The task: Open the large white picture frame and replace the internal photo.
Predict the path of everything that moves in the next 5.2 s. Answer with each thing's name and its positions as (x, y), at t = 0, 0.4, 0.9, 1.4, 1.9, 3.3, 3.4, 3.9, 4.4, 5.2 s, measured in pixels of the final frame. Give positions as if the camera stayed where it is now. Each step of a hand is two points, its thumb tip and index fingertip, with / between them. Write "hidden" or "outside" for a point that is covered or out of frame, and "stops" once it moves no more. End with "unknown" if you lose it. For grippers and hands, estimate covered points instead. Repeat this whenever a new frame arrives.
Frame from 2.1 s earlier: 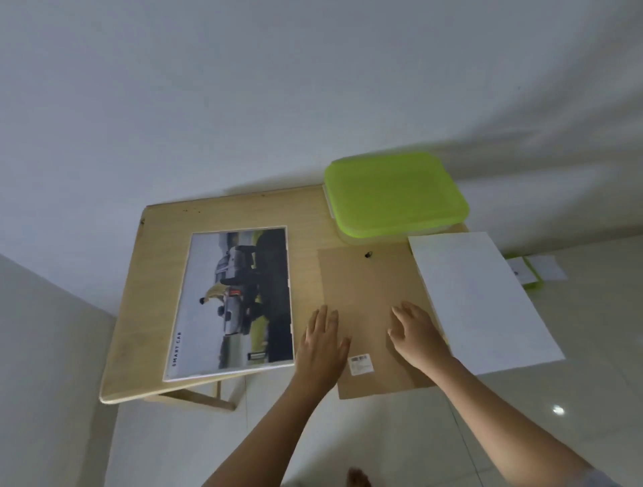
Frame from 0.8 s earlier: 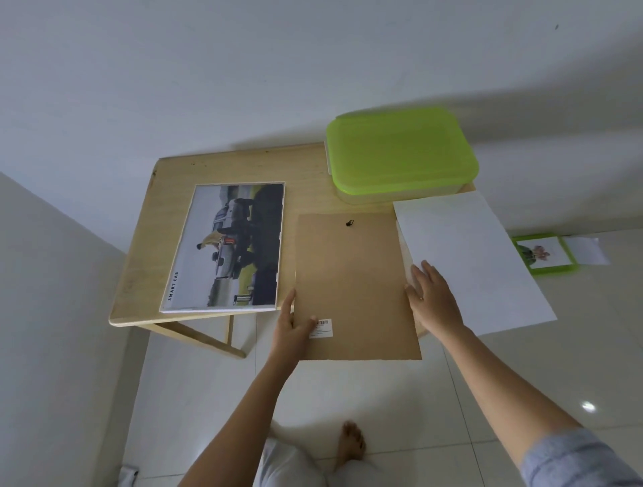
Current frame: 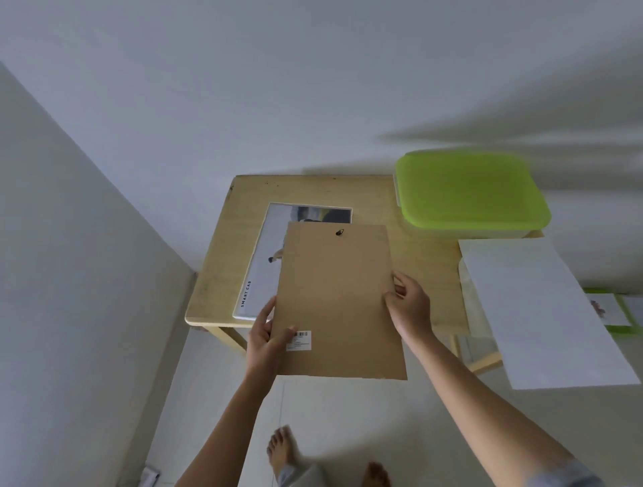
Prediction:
brown frame backing board: (338, 297) (283, 269) (288, 263) (290, 264) (291, 266) (292, 262) (294, 264) (298, 254) (299, 250) (298, 247)
left hand: (295, 329)/(278, 298) (245, 292)/(239, 268) (256, 286)/(249, 263) (263, 285)/(250, 260) (265, 288)/(251, 260) (271, 267)/(256, 244) (277, 255)/(259, 234) (283, 247)/(265, 226) (283, 238)/(264, 235) (278, 255)/(261, 237)
right hand: (389, 293)/(387, 271) (340, 272)/(337, 255) (343, 266)/(350, 254) (340, 267)/(350, 252) (334, 271)/(348, 257) (331, 262)/(350, 247) (331, 254)/(349, 240) (329, 243)/(348, 228) (331, 240)/(350, 224) (323, 256)/(354, 235)

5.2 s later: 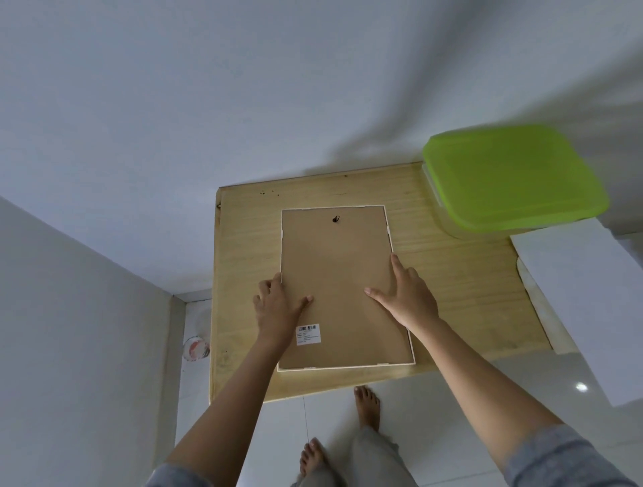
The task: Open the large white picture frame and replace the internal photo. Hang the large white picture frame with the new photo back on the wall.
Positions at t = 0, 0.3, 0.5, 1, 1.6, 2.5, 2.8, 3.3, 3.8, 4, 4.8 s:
brown frame backing board: (340, 284) (340, 284) (339, 286) (338, 287) (339, 278) (324, 232) (295, 250) hidden hidden hidden hidden
large white picture frame: (340, 284) (340, 285) (339, 287) (338, 289) (339, 281) (332, 205) (281, 226) (221, 259) (296, 107) outside outside
left hand: (309, 293)/(278, 271) (311, 327)/(283, 286) (310, 334)/(282, 291) (306, 330)/(275, 301) (308, 320)/(284, 293) (334, 154)/(276, 115) (260, 174)/(200, 134) (112, 216)/(95, 180) outside outside unknown
right hand: (367, 285)/(396, 251) (371, 320)/(400, 274) (367, 328)/(402, 280) (376, 323)/(394, 302) (401, 285)/(401, 268) (371, 242)/(365, 213) (314, 261)/(303, 227) (316, 223)/(328, 196) (422, 64)/(425, 22) outside outside

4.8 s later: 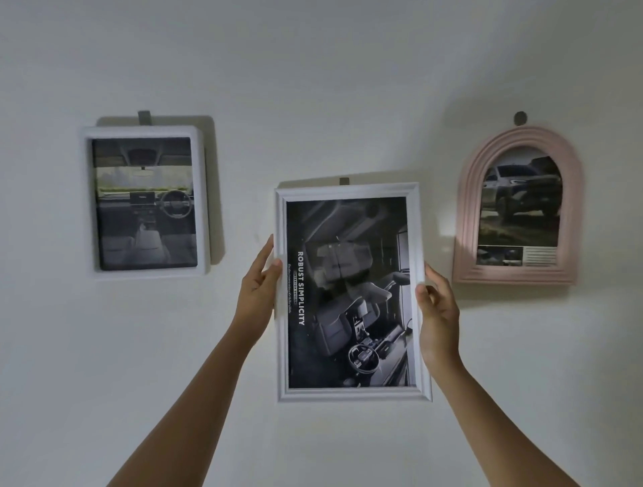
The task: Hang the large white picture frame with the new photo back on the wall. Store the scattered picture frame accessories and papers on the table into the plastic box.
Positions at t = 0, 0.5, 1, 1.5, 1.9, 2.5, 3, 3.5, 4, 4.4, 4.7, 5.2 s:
large white picture frame: (351, 292) (353, 295) (351, 289) (352, 292) (351, 286) (343, 292) (344, 286) (339, 285) (339, 283) (339, 284) (343, 329) (343, 329)
left hand: (281, 260)/(277, 237) (282, 263)/(278, 239) (280, 256)/(272, 229) (289, 262)/(284, 237) (282, 258)/(276, 231) (282, 265)/(270, 241) (288, 279)/(271, 256) (285, 289)/(269, 266) (284, 293)/(270, 269) (283, 293)/(271, 271) (301, 312)/(288, 284) outside
right hand: (415, 284)/(421, 264) (418, 290)/(422, 271) (419, 287)/(423, 265) (418, 290)/(422, 269) (422, 283)/(426, 261) (410, 291)/(411, 271) (411, 300)/(413, 278) (407, 311)/(410, 292) (409, 312)/(410, 293) (412, 313)/(416, 292) (432, 336)/(433, 314) outside

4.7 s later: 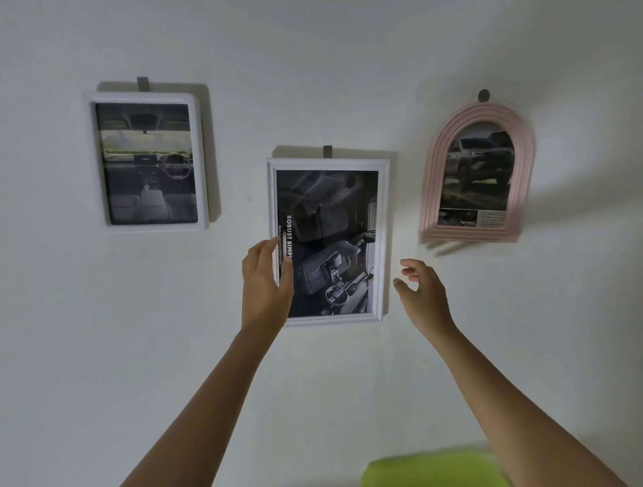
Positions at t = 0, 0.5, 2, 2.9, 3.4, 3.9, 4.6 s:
green plastic lid: (437, 472) (437, 472) outside outside outside stops
left hand: (291, 257)/(280, 236) outside/(383, 480) outside outside outside outside outside
right hand: (397, 280)/(400, 263) outside/(520, 484) outside outside outside outside outside

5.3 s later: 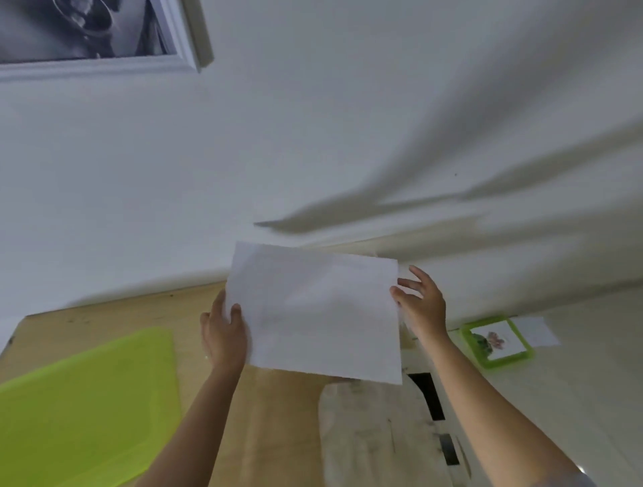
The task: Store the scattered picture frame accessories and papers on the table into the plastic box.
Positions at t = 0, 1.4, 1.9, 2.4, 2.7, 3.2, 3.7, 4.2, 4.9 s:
stack of beige printed papers: (387, 437) (387, 437) (387, 437) (391, 423) (411, 433) (414, 430) (358, 362) (307, 302) (323, 311)
left hand: (235, 304)/(221, 290) (295, 315)/(272, 294) (318, 353)/(305, 337) outside/(361, 446) outside/(377, 445) (386, 423)/(354, 390) (314, 358)/(288, 320) (275, 299)/(241, 283) (297, 316)/(282, 302)
right hand: (393, 285)/(405, 266) (345, 298)/(349, 276) (413, 327)/(406, 308) (445, 462)/(448, 427) (474, 472)/(479, 446) (491, 448)/(487, 416) (413, 358)/(409, 327) (349, 289)/(358, 272) (348, 276)/(347, 252)

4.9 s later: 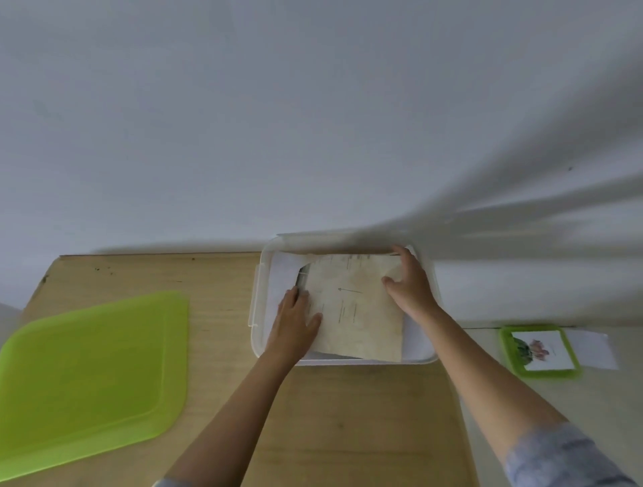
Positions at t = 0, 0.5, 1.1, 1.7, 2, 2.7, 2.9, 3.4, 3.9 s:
green plastic lid: (92, 377) (92, 377) (92, 377) (89, 383) (87, 384) (315, 327) (348, 316) (349, 304) (347, 304)
left hand: (321, 312)/(307, 291) (324, 316)/(305, 286) (161, 317)/(156, 291) outside outside (235, 367)/(204, 330) (283, 353)/(251, 318) (288, 329)/(252, 299) (283, 328)/(253, 296)
right hand: (387, 277)/(391, 246) (356, 315)/(366, 286) (220, 292)/(237, 262) (136, 406)/(181, 370) (130, 416)/(165, 379) (373, 372)/(411, 345) (411, 360)/(445, 335) (417, 326)/(439, 304) (414, 311)/(437, 288)

